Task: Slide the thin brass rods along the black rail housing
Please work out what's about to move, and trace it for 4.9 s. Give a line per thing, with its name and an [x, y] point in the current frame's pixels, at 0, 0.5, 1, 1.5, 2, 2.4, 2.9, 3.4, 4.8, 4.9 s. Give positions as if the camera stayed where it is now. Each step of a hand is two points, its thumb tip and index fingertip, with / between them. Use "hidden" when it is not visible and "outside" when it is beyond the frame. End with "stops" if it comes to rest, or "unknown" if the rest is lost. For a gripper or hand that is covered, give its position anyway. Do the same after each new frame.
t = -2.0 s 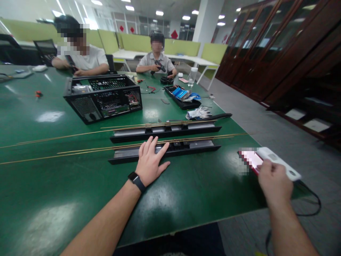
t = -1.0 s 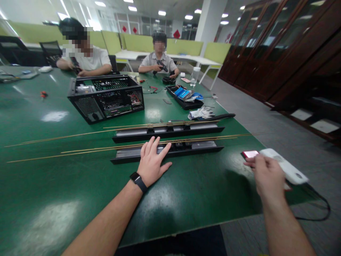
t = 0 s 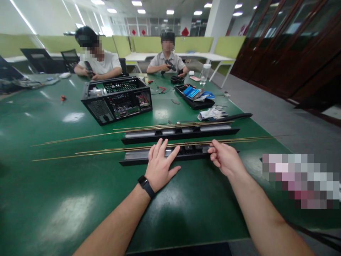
thin brass rod: [157, 147] [162, 147] [166, 146] [171, 146] [177, 146] [177, 145] [180, 145] [183, 145] [185, 145] [187, 145]
right hand: [212, 140]/[212, 145] [215, 141]/[214, 144] [216, 141]/[216, 144] [217, 141]/[217, 144] [218, 141]/[217, 144] [216, 141]/[215, 144] [215, 141]/[214, 144] [216, 141]/[214, 144] [218, 140]/[218, 144] [221, 140]/[219, 144]

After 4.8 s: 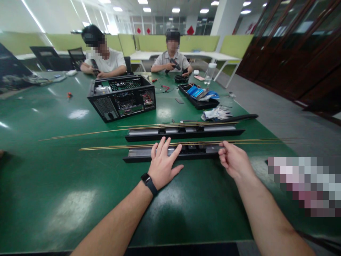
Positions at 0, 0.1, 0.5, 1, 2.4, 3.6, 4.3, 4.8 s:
thin brass rod: [189, 144] [191, 144] [191, 144] [194, 144] [203, 144] [209, 144] stops

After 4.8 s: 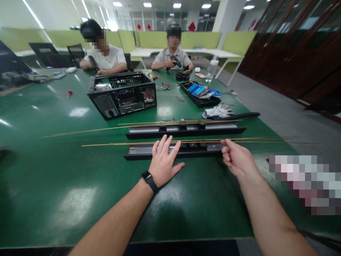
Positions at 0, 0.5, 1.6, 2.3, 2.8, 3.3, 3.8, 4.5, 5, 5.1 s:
thin brass rod: [212, 142] [214, 142] [217, 143] [218, 142] [219, 143] stops

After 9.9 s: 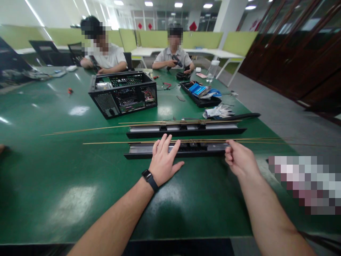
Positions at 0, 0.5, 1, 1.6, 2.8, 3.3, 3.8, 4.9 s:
thin brass rod: [220, 142] [216, 142] [215, 142] [210, 143] [203, 141] [203, 142] [207, 141] [209, 141]
right hand: [227, 139]/[228, 142] [225, 138]/[225, 142] [225, 139]/[224, 142] [219, 139]/[218, 143] [224, 139]/[221, 143] [223, 137]/[220, 143] [228, 136]/[225, 143] [221, 137]/[219, 143]

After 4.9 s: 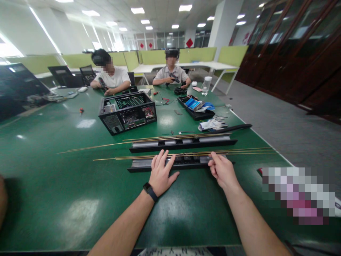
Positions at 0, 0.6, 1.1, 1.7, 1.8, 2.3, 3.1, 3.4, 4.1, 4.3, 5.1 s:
thin brass rod: [201, 154] [202, 154] [203, 154] [203, 154] [202, 154] [204, 154] [208, 154] [207, 154] [210, 154] [211, 154] [214, 154]
right hand: [211, 151]/[210, 156] [212, 150]/[211, 155] [215, 151]/[214, 155] [212, 151]/[211, 155] [211, 151]/[211, 155] [215, 151]/[215, 155] [216, 150]/[216, 155] [213, 151]/[213, 155] [215, 151]/[214, 154] [215, 151]/[215, 155] [217, 151]/[218, 155]

